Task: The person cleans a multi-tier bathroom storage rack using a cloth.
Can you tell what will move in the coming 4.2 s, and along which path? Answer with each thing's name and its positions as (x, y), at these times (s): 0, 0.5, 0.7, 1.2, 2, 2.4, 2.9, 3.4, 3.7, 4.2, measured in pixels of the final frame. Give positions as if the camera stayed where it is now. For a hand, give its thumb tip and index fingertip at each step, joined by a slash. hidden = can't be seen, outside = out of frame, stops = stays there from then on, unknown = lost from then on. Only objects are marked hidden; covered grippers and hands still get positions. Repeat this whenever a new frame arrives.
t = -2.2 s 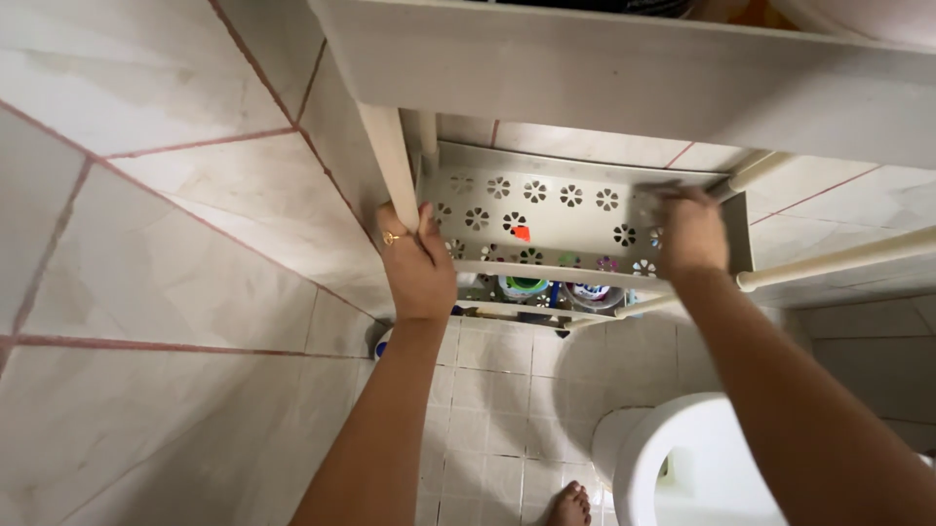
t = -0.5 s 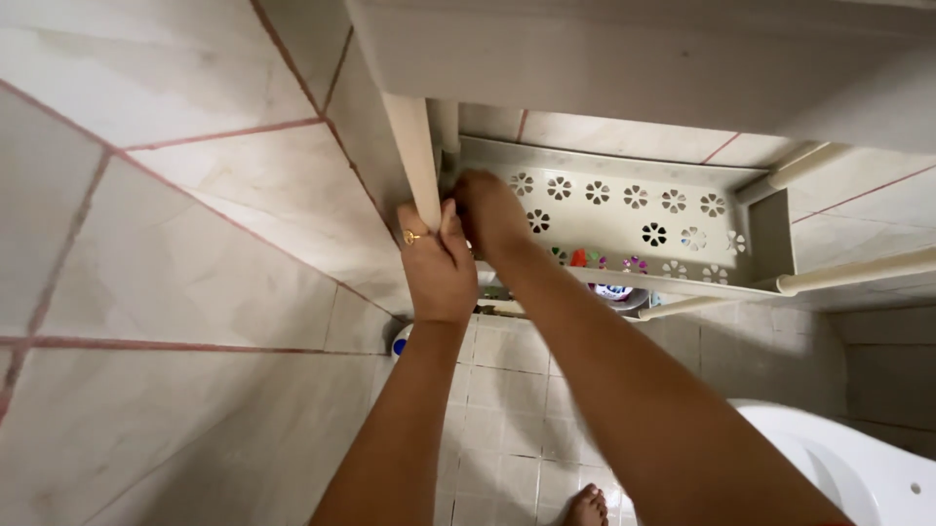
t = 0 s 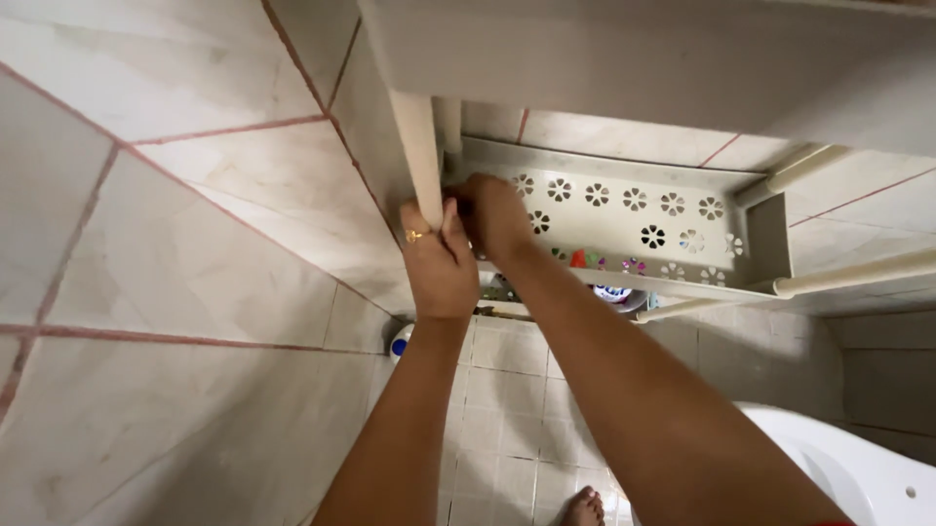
small white wiping cloth: (455, 190) (696, 213) (692, 220) (513, 241) (647, 204) (628, 258) (502, 190) (701, 226) (678, 233) (535, 260)
right hand: (461, 215)/(458, 208) (712, 227)/(712, 219) (728, 270)/(730, 262) (516, 252)/(520, 245) (651, 215)/(641, 207) (651, 264)/(652, 265) (503, 225)/(489, 185) (648, 245)/(654, 220) (620, 247)/(625, 222) (548, 272)/(542, 270)

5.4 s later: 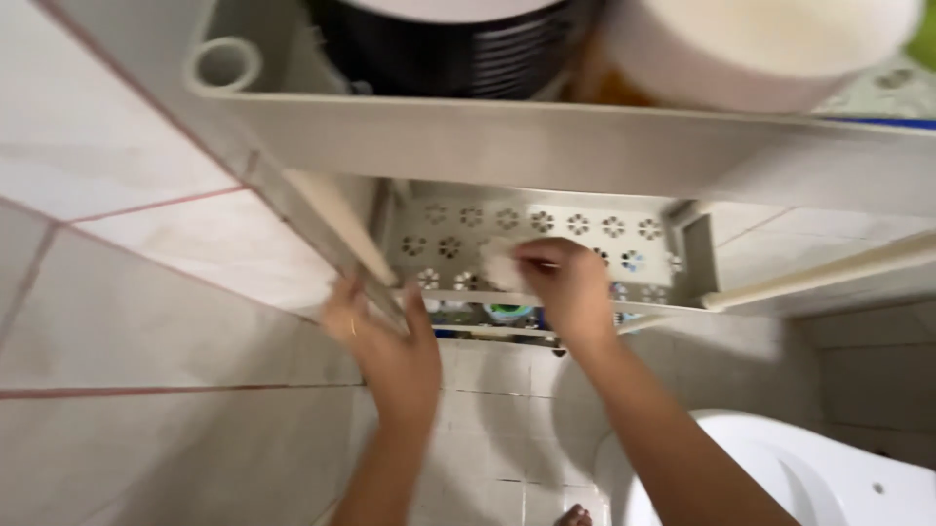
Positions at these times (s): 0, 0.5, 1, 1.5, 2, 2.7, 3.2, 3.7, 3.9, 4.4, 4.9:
small white wiping cloth: (502, 266) (664, 249) (707, 215) (681, 243) (648, 290) (645, 298) (671, 285) (441, 273) (424, 262) (445, 268) (468, 275)
left hand: (410, 290)/(357, 277) (692, 272)/(662, 258) (708, 235)/(702, 233) (693, 256)/(684, 243) (674, 261)/(664, 257) (629, 299)/(635, 295) (662, 307)/(668, 291) (441, 296)/(443, 279) (411, 296)/(416, 286) (555, 315)/(562, 295) (472, 293)/(472, 269)
right hand: (523, 262)/(520, 249) (707, 313)/(698, 295) (688, 278)/(684, 273) (693, 282)/(688, 281) (696, 288)/(690, 276) (678, 281)/(680, 277) (690, 276)/(687, 261) stops

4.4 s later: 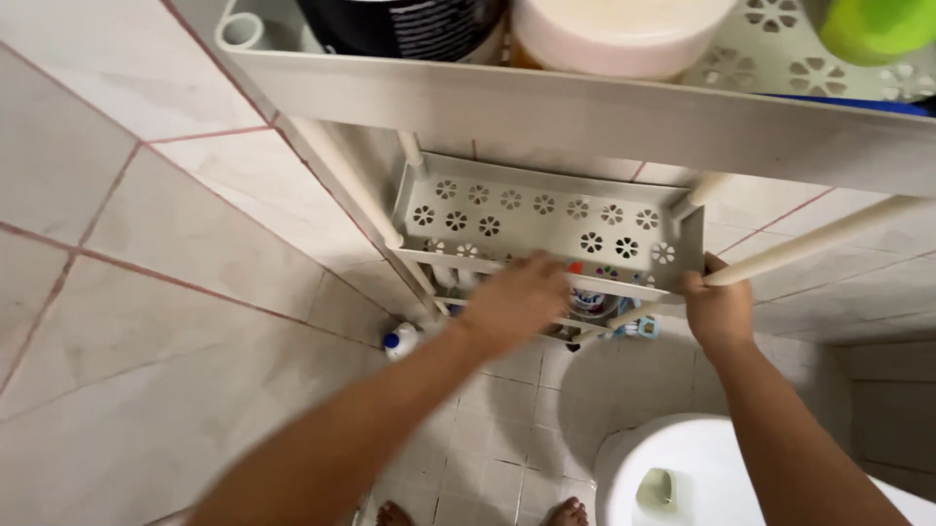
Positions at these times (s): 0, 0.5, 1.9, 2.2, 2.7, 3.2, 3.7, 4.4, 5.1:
small white wiping cloth: (443, 248) (462, 254) hidden hidden hidden hidden hidden hidden (422, 183)
left hand: (541, 299)/(550, 281) (464, 271)/(466, 249) (591, 296)/(594, 285) (592, 299)/(598, 283) (464, 168)/(465, 160) (677, 210)/(680, 197) (452, 203)/(465, 192) (533, 175)/(532, 181) (438, 208)/(434, 205)
right hand: (688, 274)/(686, 259) (692, 272)/(690, 257) (691, 274)/(688, 257) (692, 276)/(689, 256) (695, 275)/(694, 254) (699, 276)/(695, 257) (701, 275)/(703, 255) stops

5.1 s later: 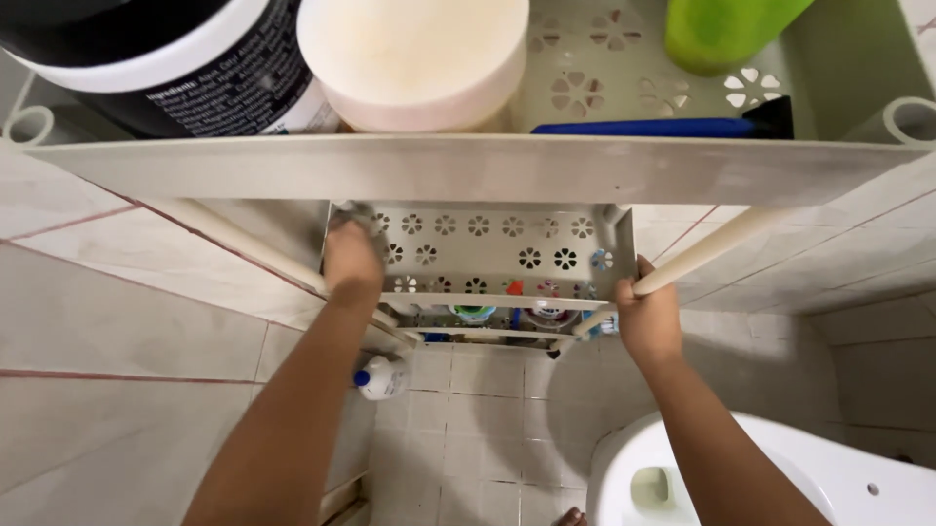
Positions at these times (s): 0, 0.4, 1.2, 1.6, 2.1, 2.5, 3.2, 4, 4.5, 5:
small white wiping cloth: (355, 221) (359, 222) (367, 224) (411, 233) (366, 224) (447, 242) (552, 213) (584, 215) (620, 221) (503, 245)
left hand: (375, 243)/(372, 240) (553, 237)/(549, 233) (374, 251)/(373, 242) (421, 260)/(420, 260) (375, 256)/(372, 242) (516, 235)/(509, 231) (556, 230)/(552, 232) (582, 223)/(578, 216) (607, 222)/(611, 226) (489, 255)/(489, 253)

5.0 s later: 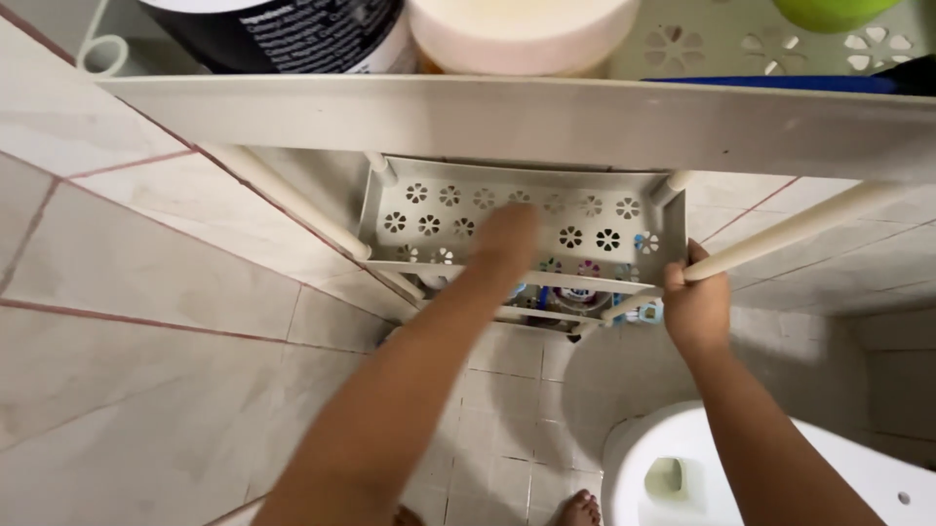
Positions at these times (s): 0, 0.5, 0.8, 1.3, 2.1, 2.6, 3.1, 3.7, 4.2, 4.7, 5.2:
small white wiping cloth: (538, 222) (464, 247) (401, 195) (508, 198) (401, 200) (552, 253) (565, 246) (581, 237) (560, 219) (540, 201) (595, 203)
left hand: (523, 232)/(524, 230) (453, 245)/(444, 240) (412, 227)/(409, 217) (506, 203)/(485, 197) (413, 209)/(407, 216) (540, 265)/(545, 258) (521, 233)/(516, 233) (559, 245)/(555, 234) (536, 216)/(529, 205) (556, 239)/(537, 200) (624, 241)/(597, 217)

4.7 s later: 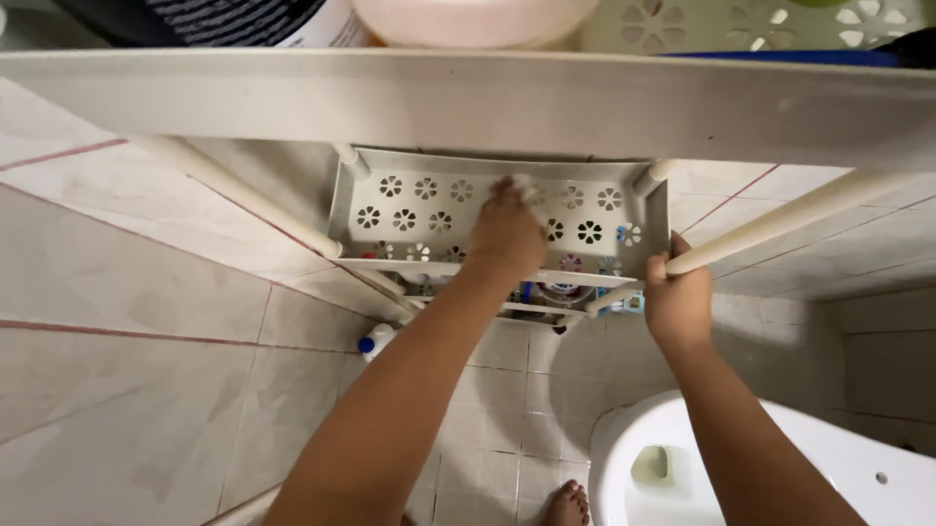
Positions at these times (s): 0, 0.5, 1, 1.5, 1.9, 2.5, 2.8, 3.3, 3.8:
small white wiping cloth: (524, 190) (580, 192) (565, 193) (401, 190) (405, 184) (636, 208) (464, 199) (354, 178) (417, 238)
left hand: (541, 229)/(520, 189) (610, 231)/(582, 207) (596, 231)/(550, 180) (470, 206)/(412, 202) (464, 191)/(407, 175) (642, 253)/(635, 220) (530, 234)/(472, 206) (421, 229)/(382, 234) (393, 236)/(393, 235)

